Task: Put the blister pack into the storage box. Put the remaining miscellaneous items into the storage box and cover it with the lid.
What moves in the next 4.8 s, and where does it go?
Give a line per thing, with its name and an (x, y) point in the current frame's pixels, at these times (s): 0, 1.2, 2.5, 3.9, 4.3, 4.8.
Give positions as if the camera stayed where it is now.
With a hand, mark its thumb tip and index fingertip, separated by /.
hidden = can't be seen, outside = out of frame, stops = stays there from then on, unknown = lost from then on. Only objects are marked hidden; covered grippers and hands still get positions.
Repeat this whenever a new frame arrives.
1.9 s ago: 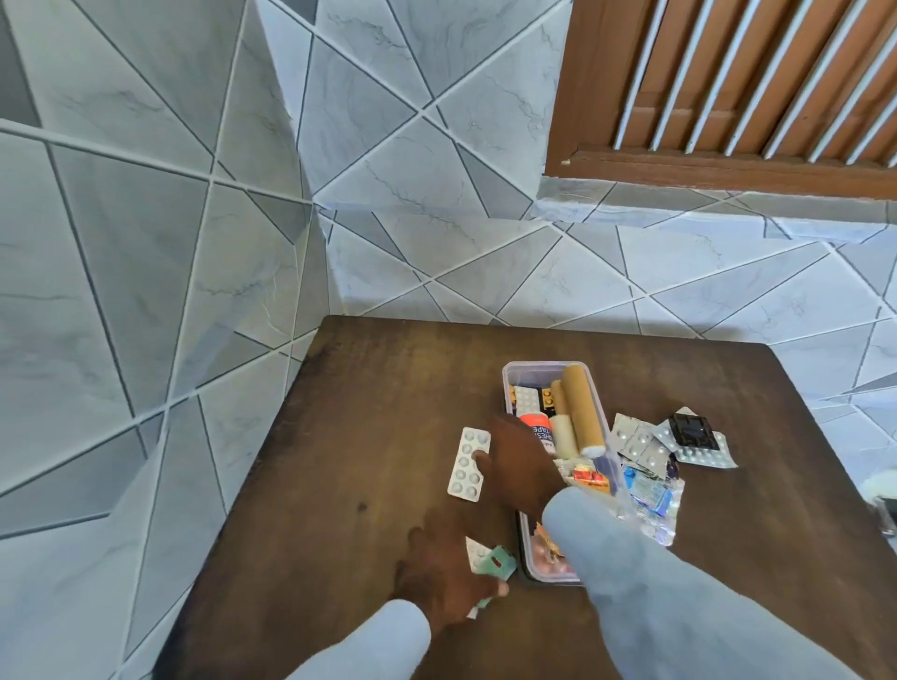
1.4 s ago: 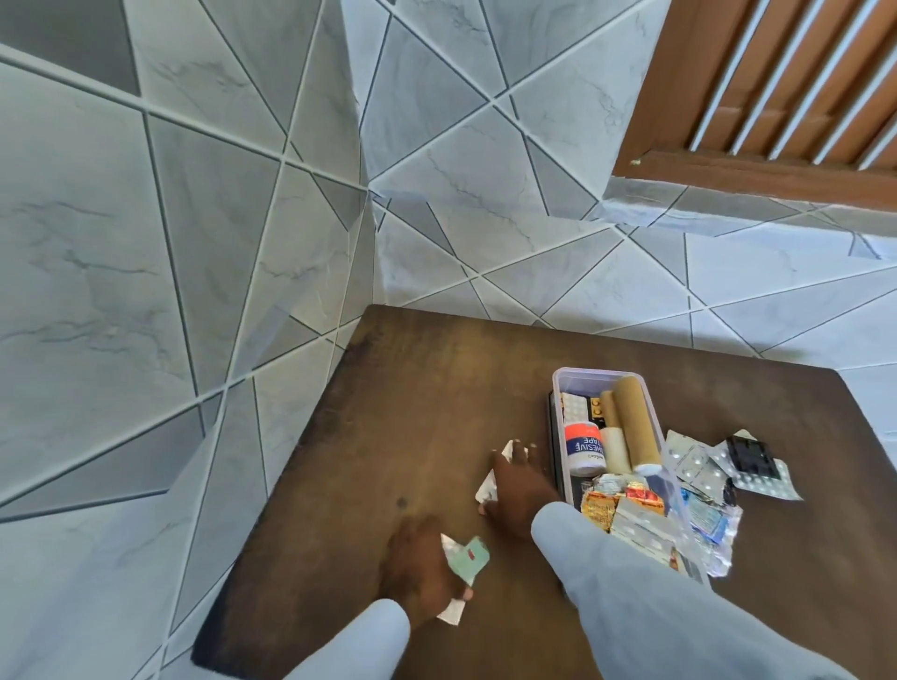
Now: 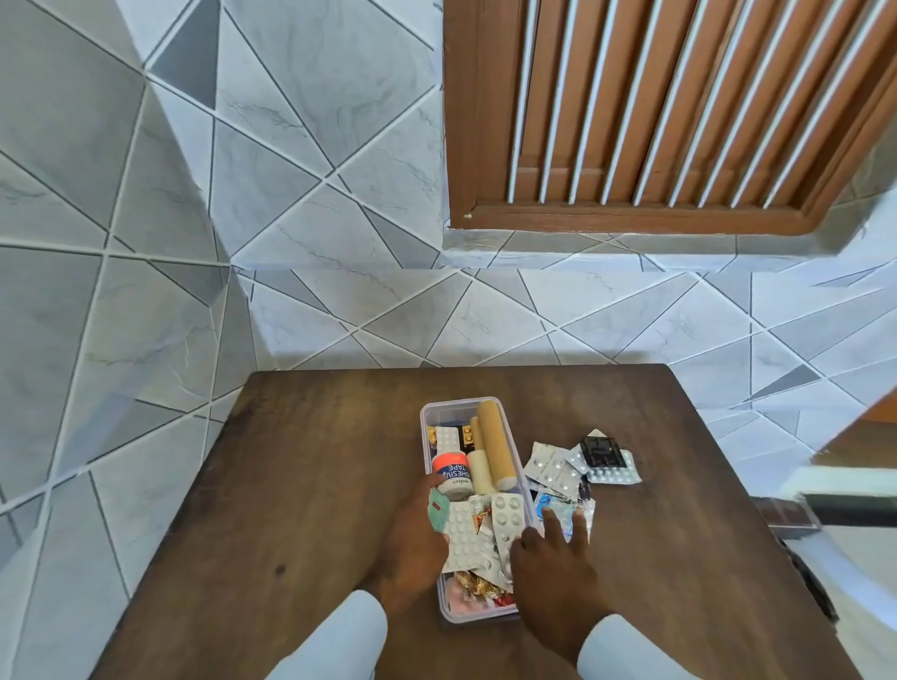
white round-pill blister pack: (507, 524) (510, 503) (509, 502) (506, 517) stops
green and white blister pack bunch: (455, 529) (472, 522) (465, 521) (462, 514) stops
white oval-pill blister packs: (552, 470) (552, 470) (552, 470) (561, 459) (571, 482) (520, 466)
black and white blister pack bunch: (604, 457) (604, 457) (604, 457) (601, 449) (618, 449) (631, 455)
left hand: (451, 531)/(441, 474) (469, 544)/(455, 508) (461, 535)/(454, 517) (587, 475)/(542, 438) (568, 468)/(563, 451) (516, 456)/(507, 422)
right hand: (522, 573)/(515, 533) (472, 554)/(472, 514) (470, 539)/(477, 519) (594, 446)/(623, 444) (611, 453)/(611, 449) (626, 463)/(623, 455)

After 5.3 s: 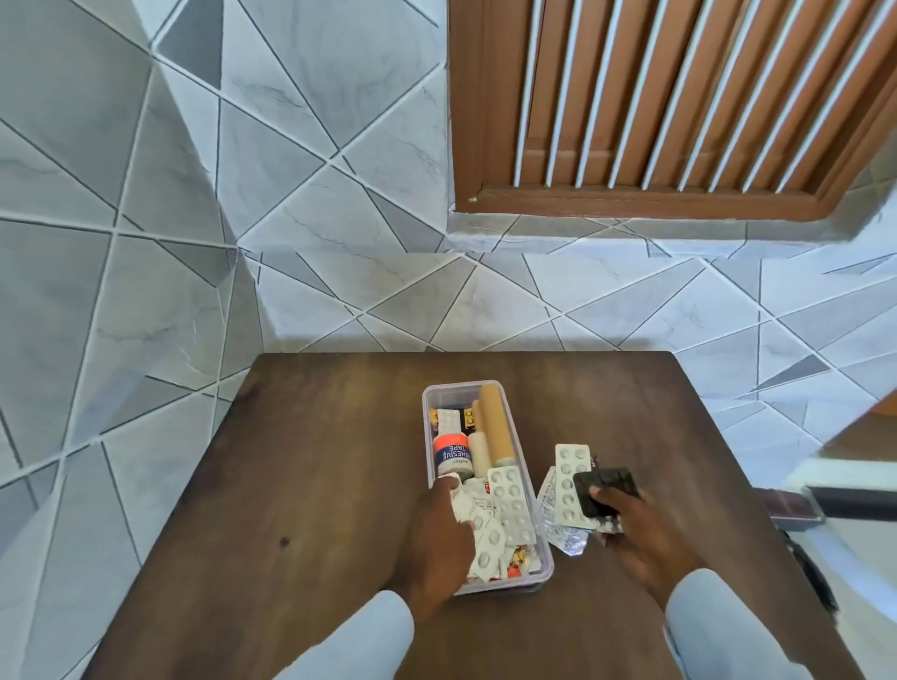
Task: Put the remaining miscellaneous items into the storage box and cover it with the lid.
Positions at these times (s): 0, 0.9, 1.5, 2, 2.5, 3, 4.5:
black and white blister pack bunch: (591, 489) (550, 461) (480, 424) (449, 407) (460, 405) (467, 410) (469, 408)
dark blue patterned pill strip: (584, 472) (584, 472) (584, 472) (584, 472) (584, 472) (583, 470) (543, 419)
left hand: (474, 516)/(462, 477) (492, 550)/(498, 503) (453, 449)/(442, 420) (448, 431)/(444, 405) (465, 424)/(455, 398) (463, 427)/(456, 400) (451, 415)/(461, 379)
right hand: (589, 497)/(583, 488) (552, 462)/(546, 454) (486, 429)/(486, 416) (453, 408)/(479, 391) (481, 422)/(482, 416) (581, 468)/(605, 468) (546, 416)/(547, 409)

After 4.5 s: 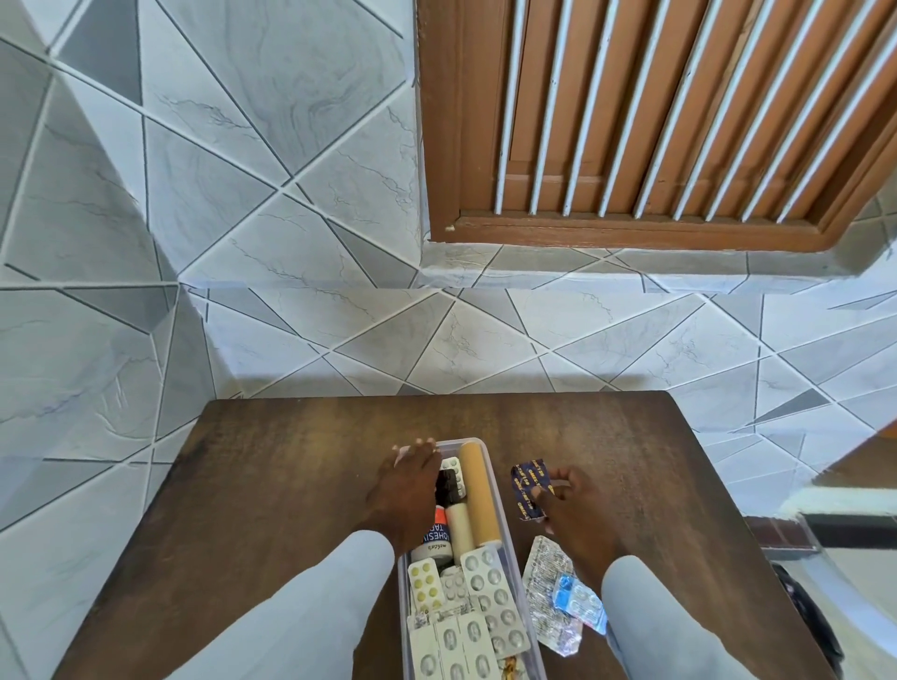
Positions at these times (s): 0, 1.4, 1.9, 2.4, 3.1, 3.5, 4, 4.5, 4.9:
dark blue patterned pill strip: (533, 489) (543, 503) (550, 503) (548, 503) (547, 500) (505, 481) (426, 470) (416, 476) (426, 473)
left hand: (426, 485)/(438, 439) (412, 470)/(408, 458) (441, 454)/(434, 434) (438, 450)/(433, 444) (431, 478)/(418, 454) (411, 460)/(416, 448) (401, 467)/(404, 453) (415, 493)/(413, 471) (409, 468)/(414, 456)
right hand: (536, 488)/(538, 479) (548, 501)/(549, 494) (553, 499)/(555, 491) (553, 499)/(554, 491) (552, 498)/(554, 489) (515, 482)/(523, 487) (435, 473)/(432, 466) (428, 485)/(427, 471) (450, 466)/(443, 461)

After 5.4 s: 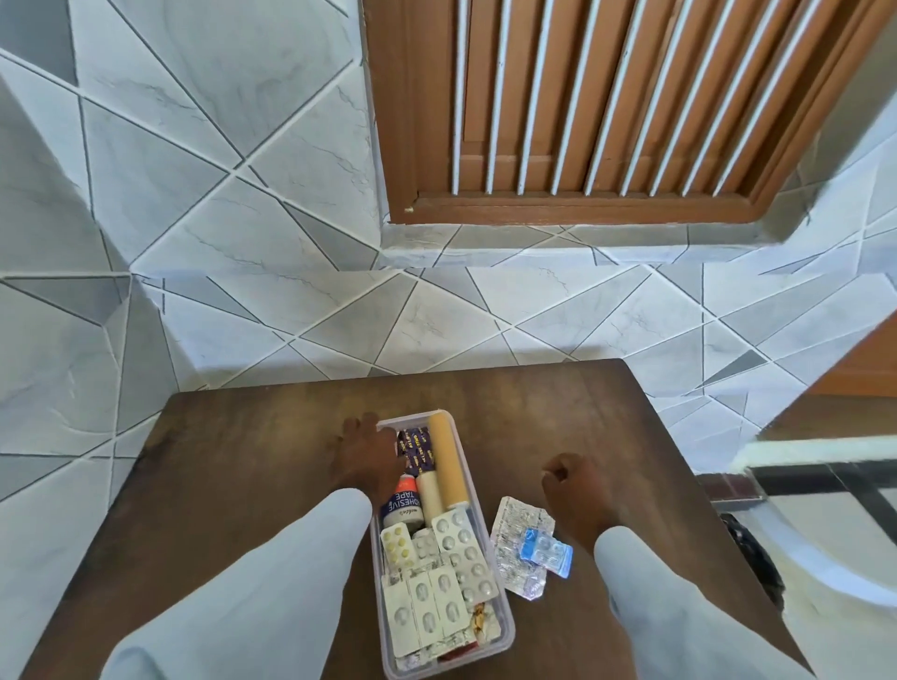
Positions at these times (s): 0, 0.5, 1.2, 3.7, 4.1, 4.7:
silver and light blue blister packs: (527, 548) (525, 545) (527, 515) (505, 460) (505, 460) hidden
clear plastic storage box: (436, 540) (436, 540) (436, 540) (538, 508) (533, 528) (368, 553)
gray plastic lid: hidden hidden hidden hidden (392, 565) (350, 550)
left hand: (407, 453)/(393, 438) (431, 440)/(428, 436) (504, 471)/(511, 448) unknown
right hand: (547, 477)/(541, 481) (521, 558)/(554, 511) (536, 510)/(544, 507) (591, 479)/(589, 494) (589, 504)/(587, 526) (421, 578)/(402, 615)

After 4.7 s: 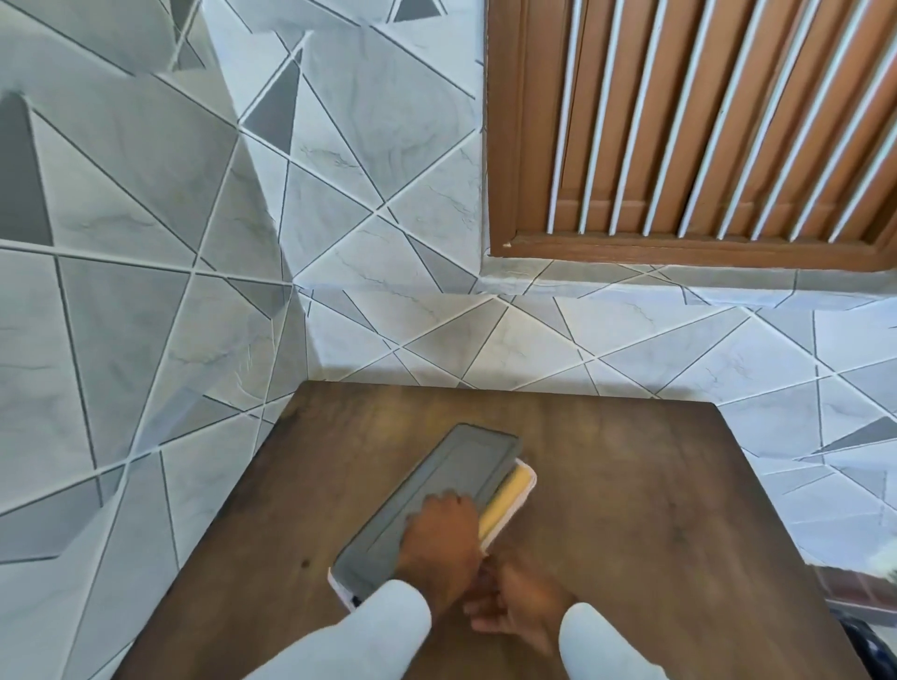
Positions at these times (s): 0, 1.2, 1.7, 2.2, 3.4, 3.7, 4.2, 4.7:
clear plastic storage box: (440, 527) (430, 533) (457, 542) (489, 546) (490, 535) stops
gray plastic lid: (428, 512) (421, 517) (451, 523) (488, 524) stops
left hand: (472, 538)/(465, 508) (432, 550)/(423, 540) (351, 539)/(334, 525) (383, 502)/(383, 492) (471, 499)/(460, 455) (476, 493)/(468, 463) (539, 498)/(507, 475) (540, 499)/(506, 472)
right hand: (483, 554)/(463, 583) (511, 470)/(509, 459) (559, 492)/(550, 504) (602, 520)/(588, 542) (564, 484)/(575, 463) (567, 480)/(572, 473) (576, 463)/(586, 485) (583, 468)/(587, 492)

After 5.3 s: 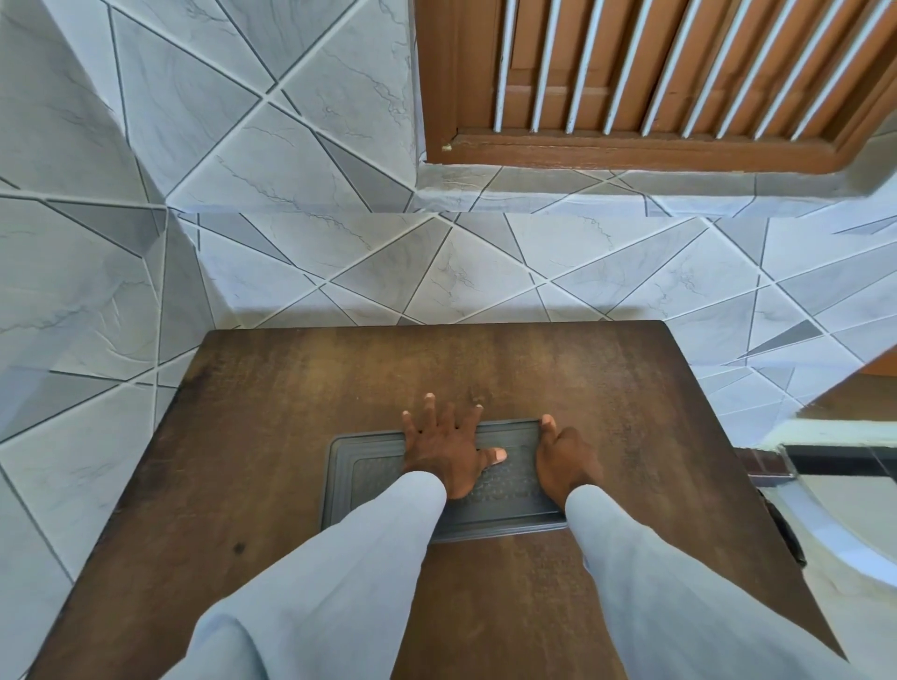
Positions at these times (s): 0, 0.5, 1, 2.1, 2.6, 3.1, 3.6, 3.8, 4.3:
clear plastic storage box: (447, 494) (452, 512) (438, 498) stops
left hand: (501, 445)/(475, 402) (381, 451)/(355, 439) (334, 456)/(321, 477) (447, 467)/(437, 421) (396, 455)/(372, 410) (402, 451)/(373, 407) (393, 473)/(367, 422) (398, 466)/(371, 420) (434, 487)/(417, 436)
right hand: (548, 414)/(553, 443) (565, 459)/(574, 492) (565, 467)/(573, 504) (466, 469)/(488, 423) (496, 461)/(522, 417) (496, 456)/(527, 416) (499, 465)/(528, 421) (497, 463)/(523, 420) (456, 488)/(479, 436)

